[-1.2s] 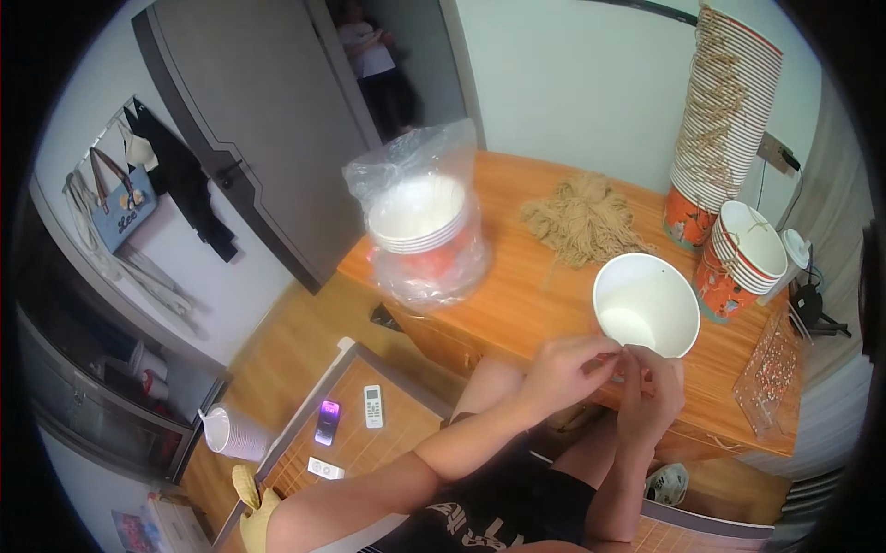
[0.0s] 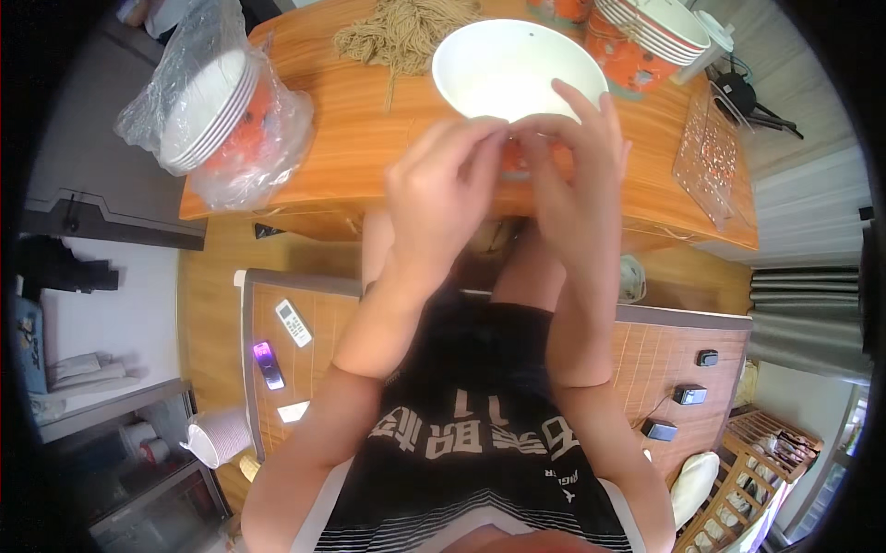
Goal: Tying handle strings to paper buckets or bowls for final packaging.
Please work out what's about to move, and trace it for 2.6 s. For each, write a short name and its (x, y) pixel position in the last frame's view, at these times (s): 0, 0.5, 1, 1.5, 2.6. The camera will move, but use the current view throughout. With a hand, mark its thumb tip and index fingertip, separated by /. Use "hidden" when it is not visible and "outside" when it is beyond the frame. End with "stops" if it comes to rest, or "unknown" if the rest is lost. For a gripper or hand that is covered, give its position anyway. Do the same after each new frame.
orange paper bucket with white inside: (521, 86) (521, 85) (511, 85) (509, 82) (505, 73)
piece of jute string: (508, 129) (509, 125) (484, 121) (463, 116) (452, 116)
left hand: (496, 140)/(497, 129) (498, 147)/(498, 125) (467, 131)/(463, 119) (437, 121)/(432, 119) (418, 122)/(415, 120)
right hand: (529, 136)/(520, 129) (526, 132)/(518, 128) (525, 130)/(517, 121) (526, 122)/(519, 113) (494, 121)/(491, 113)

